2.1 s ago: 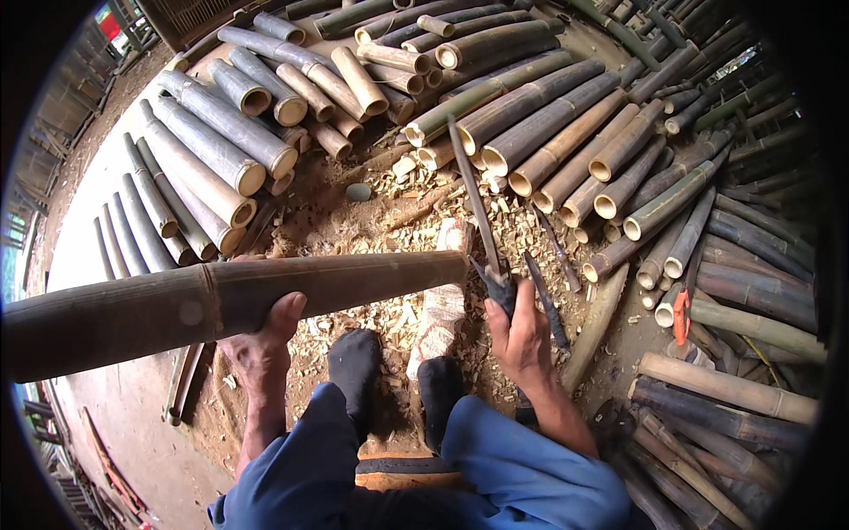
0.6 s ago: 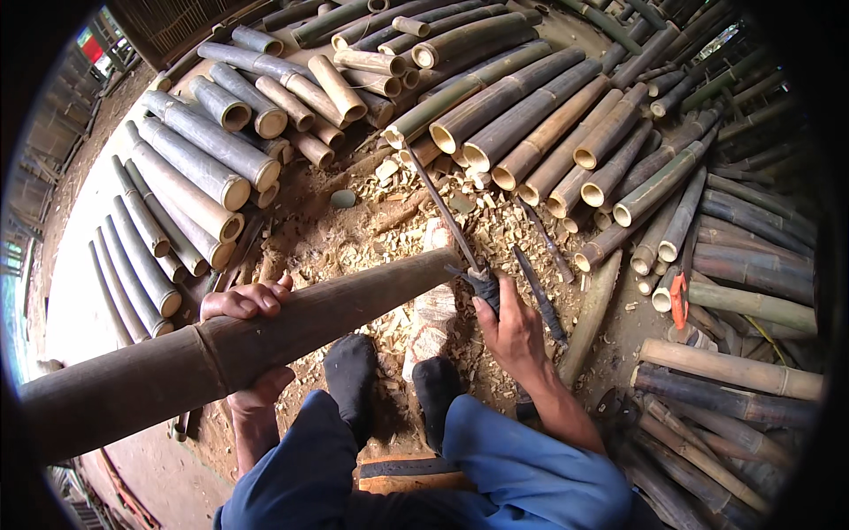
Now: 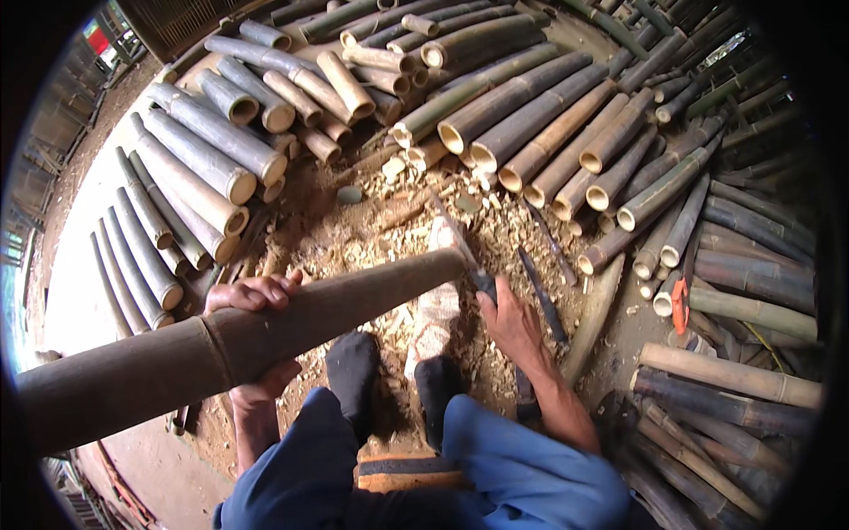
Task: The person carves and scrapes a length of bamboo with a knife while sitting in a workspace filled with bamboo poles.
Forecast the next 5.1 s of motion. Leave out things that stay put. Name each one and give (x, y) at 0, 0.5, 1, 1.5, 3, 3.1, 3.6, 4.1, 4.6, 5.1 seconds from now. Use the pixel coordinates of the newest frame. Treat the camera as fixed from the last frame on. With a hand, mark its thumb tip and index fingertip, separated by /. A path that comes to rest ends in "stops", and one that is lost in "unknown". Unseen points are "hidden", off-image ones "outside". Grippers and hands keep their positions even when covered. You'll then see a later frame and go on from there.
dark brown bamboo tube: (261, 335) (260, 333) (267, 331) (265, 327) (253, 296) (254, 294) (252, 292) (245, 295) (254, 288) (250, 289)
long knife with black wrapped handle: (459, 241) (456, 228) (465, 233) (456, 240) (477, 228) (467, 249) (461, 239) (454, 230) (468, 226) (468, 250)
left hand: (300, 370)/(248, 299) (299, 375)/(248, 300) (311, 364)/(256, 291) (317, 358)/(257, 281) (276, 302)/(237, 254) (274, 297)/(238, 250) (269, 292)/(235, 249) (268, 303)/(227, 251) (268, 286)/(236, 244) (264, 284)/(230, 250)

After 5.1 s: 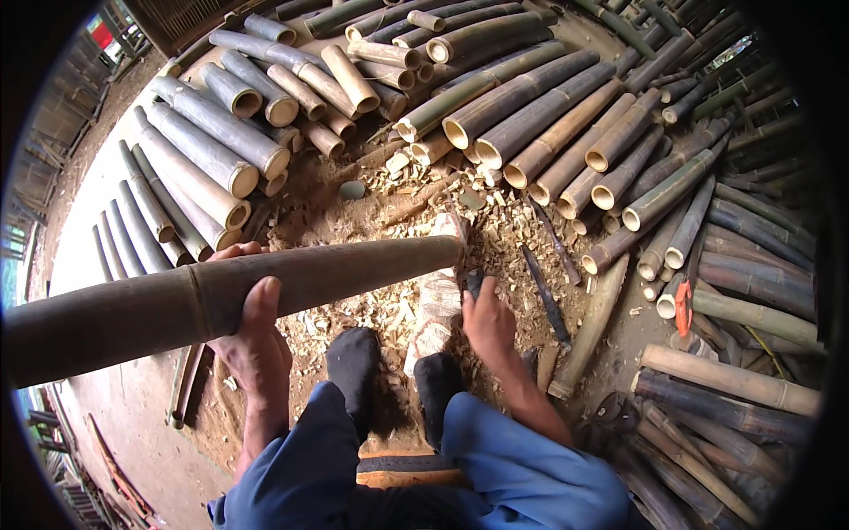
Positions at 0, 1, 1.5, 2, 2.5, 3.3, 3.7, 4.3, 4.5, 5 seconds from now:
dark brown bamboo tube: (248, 285) (259, 323) (256, 322) (263, 318) (257, 303) (258, 288) (257, 285) (246, 281) (243, 277) (224, 277)
long knife with black wrapped handle: (468, 248) (467, 219) (470, 209) (469, 222) (459, 239) (475, 221) (466, 221) (447, 219) (461, 240) (454, 237)
left hand: (261, 280)/(229, 247) (272, 374)/(225, 296) (276, 379)/(230, 292) (299, 369)/(240, 288) (286, 335)/(233, 265) (273, 309)/(227, 245) (272, 301)/(228, 246) (259, 291)/(217, 245) (257, 279)/(218, 241) (236, 267)/(210, 243)
right hand: (466, 296)/(481, 289) (485, 294)/(500, 271) (478, 289)/(494, 263) (478, 288)/(491, 287) (470, 285)/(485, 284) (469, 285)/(484, 281) (465, 283)/(481, 279) stops

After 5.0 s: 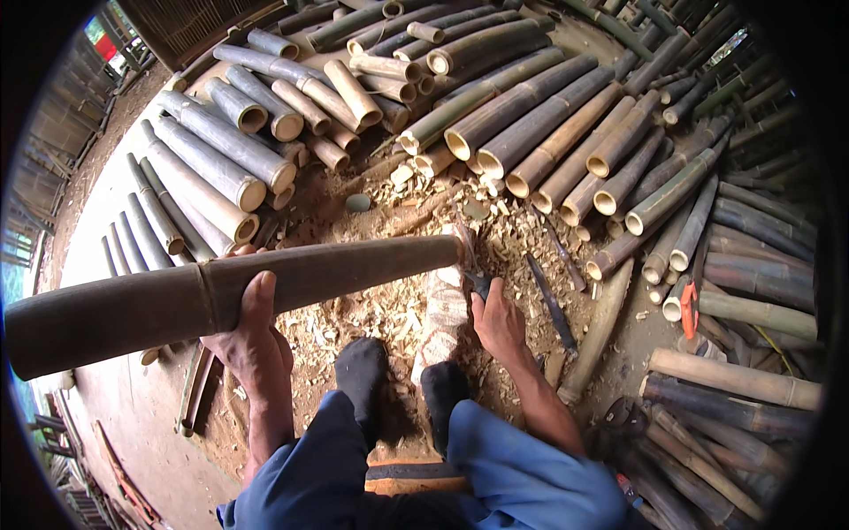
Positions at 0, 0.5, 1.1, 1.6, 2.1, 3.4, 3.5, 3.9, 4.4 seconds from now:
dark brown bamboo tube: (244, 285) (256, 285) (272, 297) (258, 295) (280, 326) stops
long knife with black wrapped handle: (467, 248) (469, 228) (478, 252) (485, 261) (487, 227) (489, 225) (483, 262) (483, 252) (476, 241)
left hand: (256, 275)/(230, 252) (266, 284)/(234, 250) (295, 325)/(242, 256) (238, 303)/(218, 257) (294, 367)/(242, 289) (306, 368)/(247, 294) (311, 370)/(253, 294) (304, 361)/(246, 285) (293, 384)/(248, 298)
right hand: (474, 290)/(488, 286) (478, 293)/(493, 287) (479, 291)/(493, 288) (495, 315)/(508, 300) (500, 306)/(515, 282) (496, 301)/(507, 293) (485, 303)/(499, 298) (480, 300)/(495, 293) (489, 305)/(500, 300)

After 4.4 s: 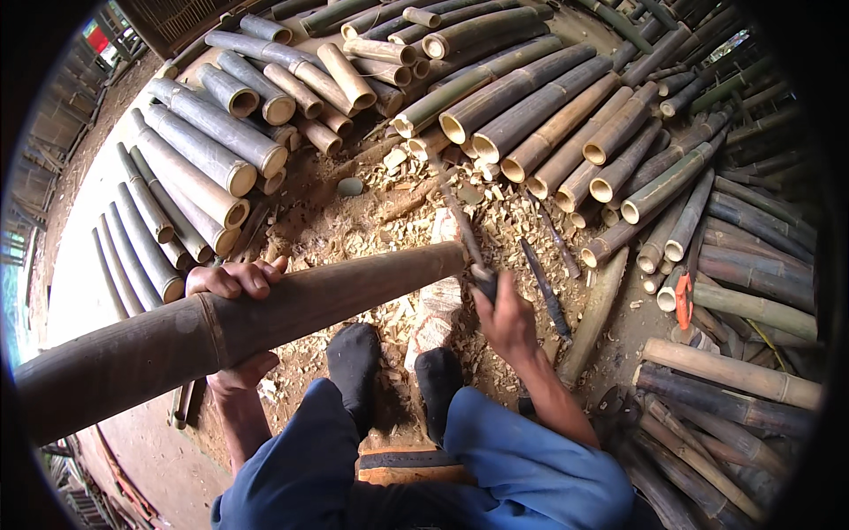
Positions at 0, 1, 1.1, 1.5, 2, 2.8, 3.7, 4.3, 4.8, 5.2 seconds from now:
dark brown bamboo tube: (259, 318) (263, 330) (259, 334) (256, 336) (259, 340) (262, 348) (257, 323) stops
long knife with black wrapped handle: (463, 225) (459, 239) (452, 231) (453, 231) (460, 223) (465, 243) (465, 235) (454, 202) (464, 213) (455, 207)
left hand: (275, 378)/(226, 289) (296, 387)/(236, 304) (292, 384)/(231, 303) (282, 392)/(227, 312) (286, 393)/(236, 321) (278, 405)/(244, 341) (276, 368)/(219, 276) (290, 366)/(237, 287) (296, 362)/(241, 280) (288, 362)/(238, 286)

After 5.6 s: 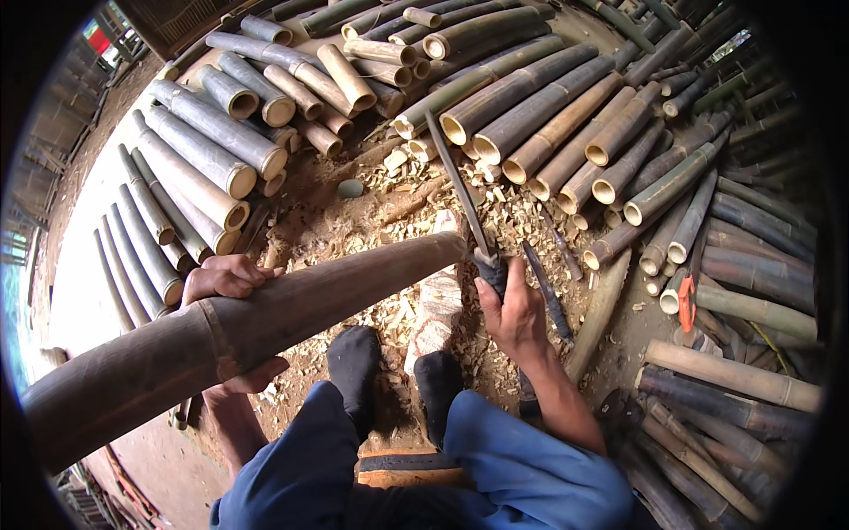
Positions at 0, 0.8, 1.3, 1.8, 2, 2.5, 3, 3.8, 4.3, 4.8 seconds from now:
dark brown bamboo tube: (257, 322) (257, 319) (260, 319) (257, 321) (254, 312) (251, 308) (255, 292) (243, 314) (251, 316) (255, 314)
long knife with black wrapped handle: (466, 205) (461, 208) (470, 244) (472, 238) (467, 221) (458, 221) (477, 210) (468, 233) (451, 213) (463, 213)
left hand: (285, 364)/(238, 286) (290, 360)/(244, 282) (288, 371)/(242, 291) (280, 364)/(234, 286) (277, 351)/(228, 273) (282, 347)/(224, 264) (271, 334)/(214, 236) (224, 390)/(202, 292) (251, 380)/(217, 301) (253, 376)/(224, 297)
right hand: (475, 274)/(492, 272) (475, 277)/(490, 270) (481, 275)/(494, 271) (485, 271)/(502, 267) (482, 284)/(497, 282) (473, 282)/(485, 281) (483, 274)/(496, 267) (487, 290)/(501, 272) (475, 278)/(489, 268) (475, 283)/(491, 272)

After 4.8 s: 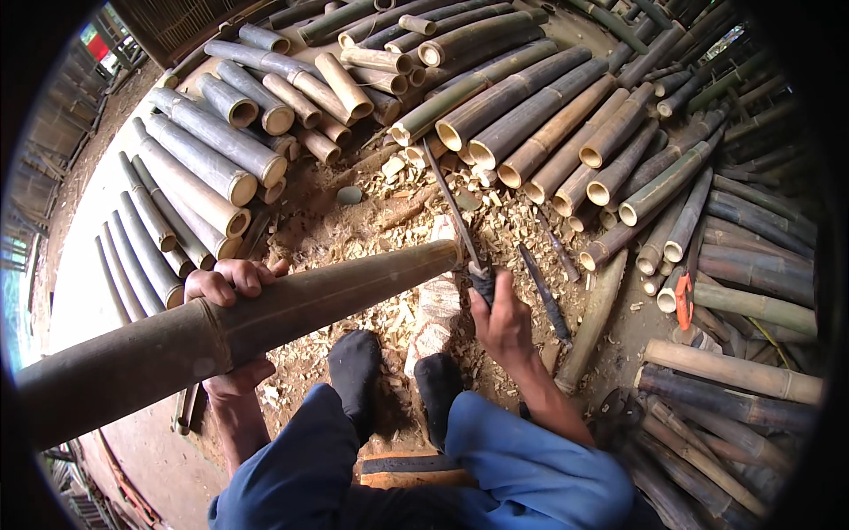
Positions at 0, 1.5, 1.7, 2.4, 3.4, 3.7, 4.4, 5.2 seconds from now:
dark brown bamboo tube: (259, 318) (250, 292) (254, 290) (249, 296) (269, 310) (263, 313) (263, 317) (258, 296)
long knife with black wrapped handle: (458, 219) (447, 224) (463, 245) (473, 236) (471, 229) (461, 222) (467, 248) (471, 251)
left hand: (258, 377)/(228, 302) (252, 333)/(207, 258) (255, 330)/(213, 252) (234, 352)/(206, 237) (267, 374)/(216, 285) (256, 377)/(208, 290) (263, 386)/(214, 298) (272, 328)/(218, 249)

